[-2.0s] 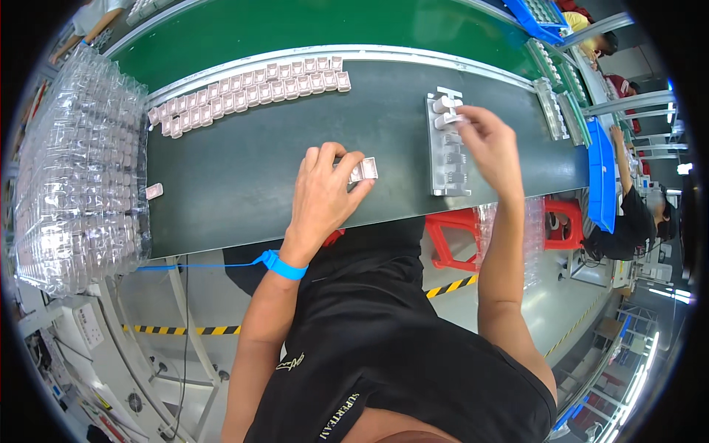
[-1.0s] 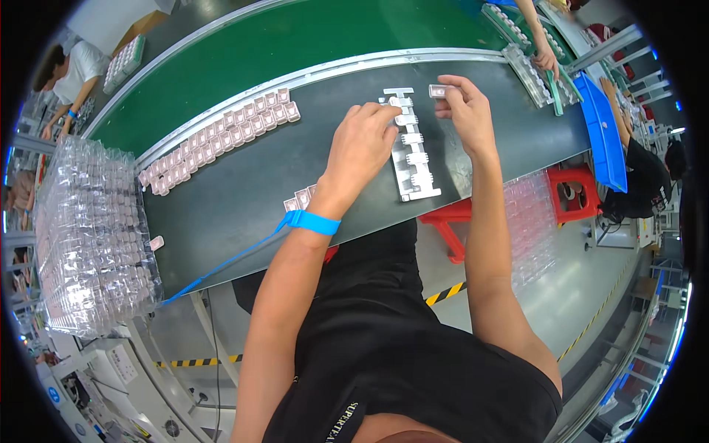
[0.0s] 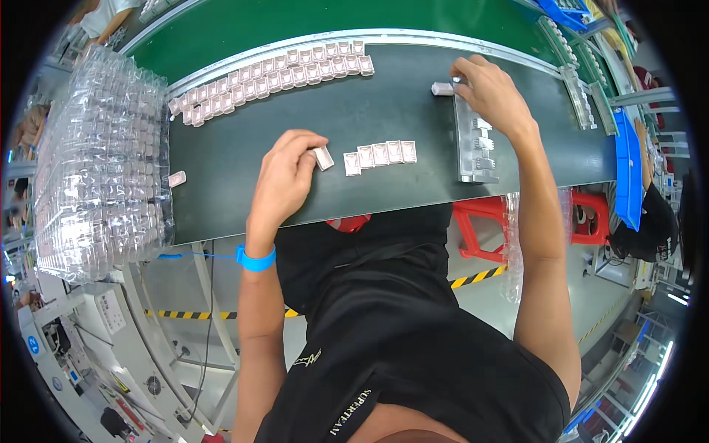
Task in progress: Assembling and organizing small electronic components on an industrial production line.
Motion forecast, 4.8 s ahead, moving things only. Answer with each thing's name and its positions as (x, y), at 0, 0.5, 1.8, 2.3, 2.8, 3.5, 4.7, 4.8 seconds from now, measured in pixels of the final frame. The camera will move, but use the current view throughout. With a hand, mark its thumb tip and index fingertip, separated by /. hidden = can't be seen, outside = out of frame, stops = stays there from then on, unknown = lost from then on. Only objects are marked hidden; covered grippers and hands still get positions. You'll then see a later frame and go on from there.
metal holding fixture: (475, 137) (475, 137) (475, 137) (474, 120) (576, 98) (582, 84) (580, 98) (580, 98)
small pink plastic shell: (323, 157) (328, 165) (331, 168) (328, 168) (319, 170) (321, 171) hidden hidden
small pink plastic shell: (442, 89) (437, 94) (425, 144) (425, 144) (425, 144) (425, 144) hidden hidden
pair of pink plastic shells: (401, 152) (401, 152) (401, 152) (401, 152) (401, 152) (401, 152) (383, 144) (373, 141)
left hand: (311, 153)/(322, 142) (332, 174)/(338, 147) (336, 179)/(343, 154) (331, 178)/(339, 153) (317, 181)/(327, 158) (320, 179)/(327, 156) (367, 163)/(358, 143) (355, 159)/(347, 139)
right hand: (458, 83)/(460, 74) (446, 102)/(432, 86) (431, 130)/(440, 114) (478, 125)/(496, 96) (579, 104)/(582, 94) (570, 79)/(579, 69) (392, 156)/(379, 130) (382, 153)/(367, 127)

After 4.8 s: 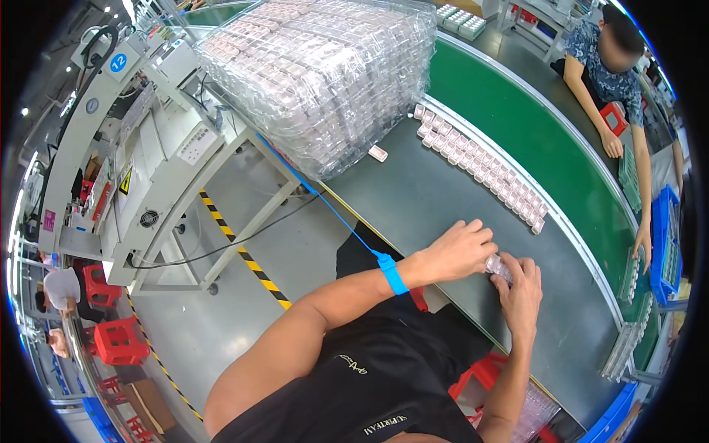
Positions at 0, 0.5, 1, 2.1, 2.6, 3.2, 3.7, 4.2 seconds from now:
small pink plastic shell: hidden (515, 265) hidden (549, 192) outside hidden hidden hidden
pair of pink plastic shells: (500, 268) (503, 258) (499, 262) (537, 208) (428, 15) hidden hidden hidden
left hand: (480, 267)/(489, 252) (465, 257)/(485, 233) (462, 260)/(482, 242) (472, 261)/(487, 241) (483, 262)/(493, 248) (495, 269)/(501, 259) (495, 270)/(502, 259) (483, 259)/(488, 259)
right hand: (496, 280)/(505, 257) (516, 272)/(529, 251) (501, 262)/(508, 265) (545, 201)/(549, 203) (428, 6)/(439, 4) outside outside outside

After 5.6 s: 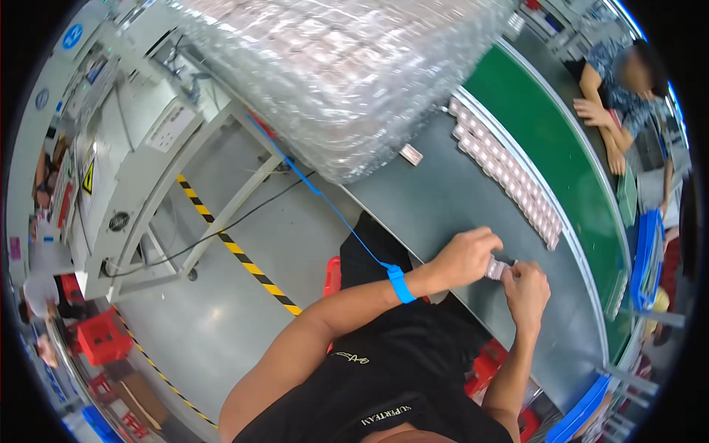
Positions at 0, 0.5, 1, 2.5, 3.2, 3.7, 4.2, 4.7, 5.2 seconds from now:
small pink plastic shell: hidden hidden hidden hidden (554, 263) (559, 232) stops
small pink plastic shell: hidden hidden hidden (494, 264) (550, 267) (560, 236) stops
pair of pink plastic shells: (498, 270) (558, 112) hidden hidden hidden hidden hidden hidden hidden
left hand: (485, 251)/(495, 247) (495, 249)/(502, 245) (502, 242)/(505, 240) (488, 226)/(500, 222) (466, 220)/(479, 215) (463, 221)/(473, 219) (467, 224)/(476, 222) (565, 399)/(566, 404) (593, 390)/outside
right hand: (508, 271)/(513, 274) (567, 114)/(571, 117) outside (532, 139)/(533, 129) (541, 266)/(551, 251) (549, 236)/(556, 217) (564, 237)/(574, 221) (568, 233)/(575, 224) (569, 234)/(577, 224)

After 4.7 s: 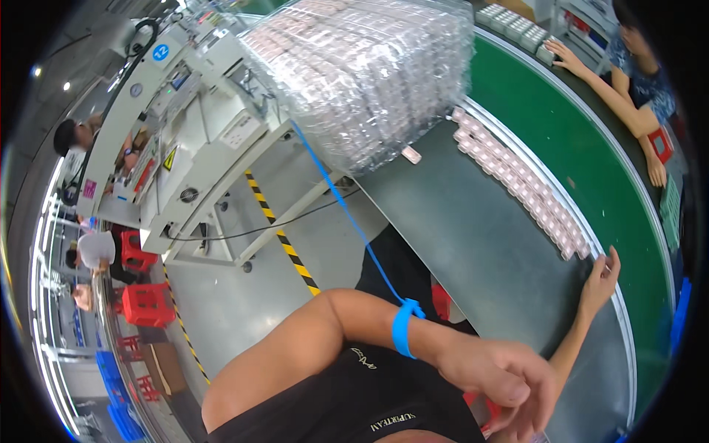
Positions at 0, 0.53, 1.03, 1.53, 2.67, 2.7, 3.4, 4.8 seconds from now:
small pink plastic shell: (411, 155) (411, 155) (411, 155) (411, 155) (411, 155) (411, 155) (411, 155) (461, 191)
left hand: (520, 417)/(525, 432) (548, 400)/outside (536, 432)/outside (529, 432)/outside outside outside outside (449, 197)/(454, 175)

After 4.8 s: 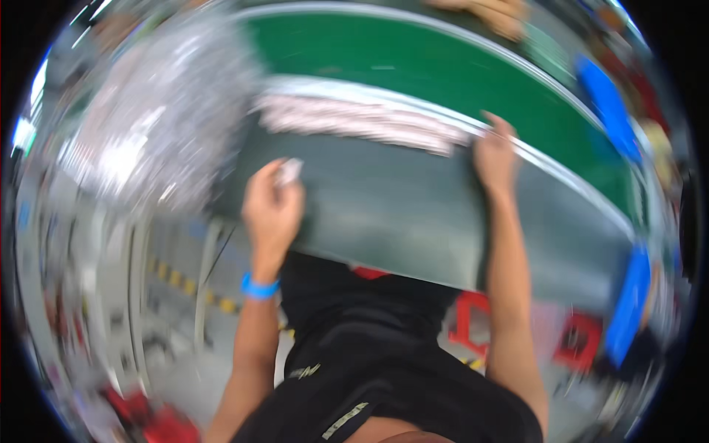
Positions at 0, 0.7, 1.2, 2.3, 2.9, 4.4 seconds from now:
small pink plastic shell: (289, 172) (429, 271) (445, 245) hidden (616, 307) hidden
left hand: (286, 183)/(277, 162) (352, 209)/(365, 204) (338, 201)/(346, 198) (311, 185)/(313, 185) (319, 190)/(322, 189) (430, 196)/(434, 193)
right hand: (484, 132)/(487, 114) (478, 162)/(481, 147) (440, 257)/(443, 243) (622, 321)/(625, 328) (604, 322)/(609, 322) outside/(535, 388)

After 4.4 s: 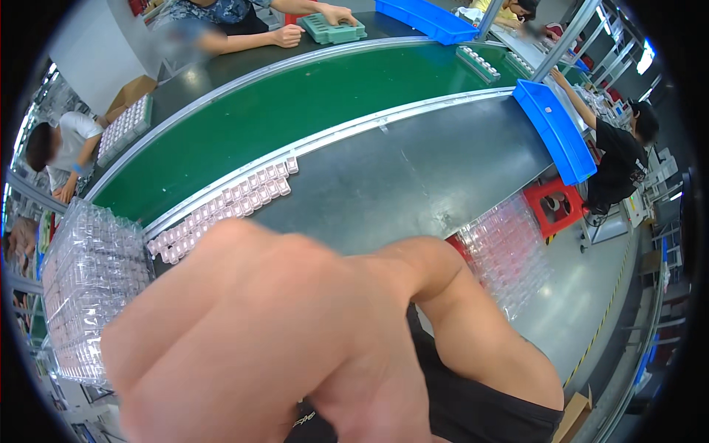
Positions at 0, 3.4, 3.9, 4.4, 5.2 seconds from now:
left hand: (293, 232)/(295, 227) (268, 276)/(268, 275) (268, 276)/(269, 275) (263, 284)/(264, 278) (255, 284)/(256, 279)

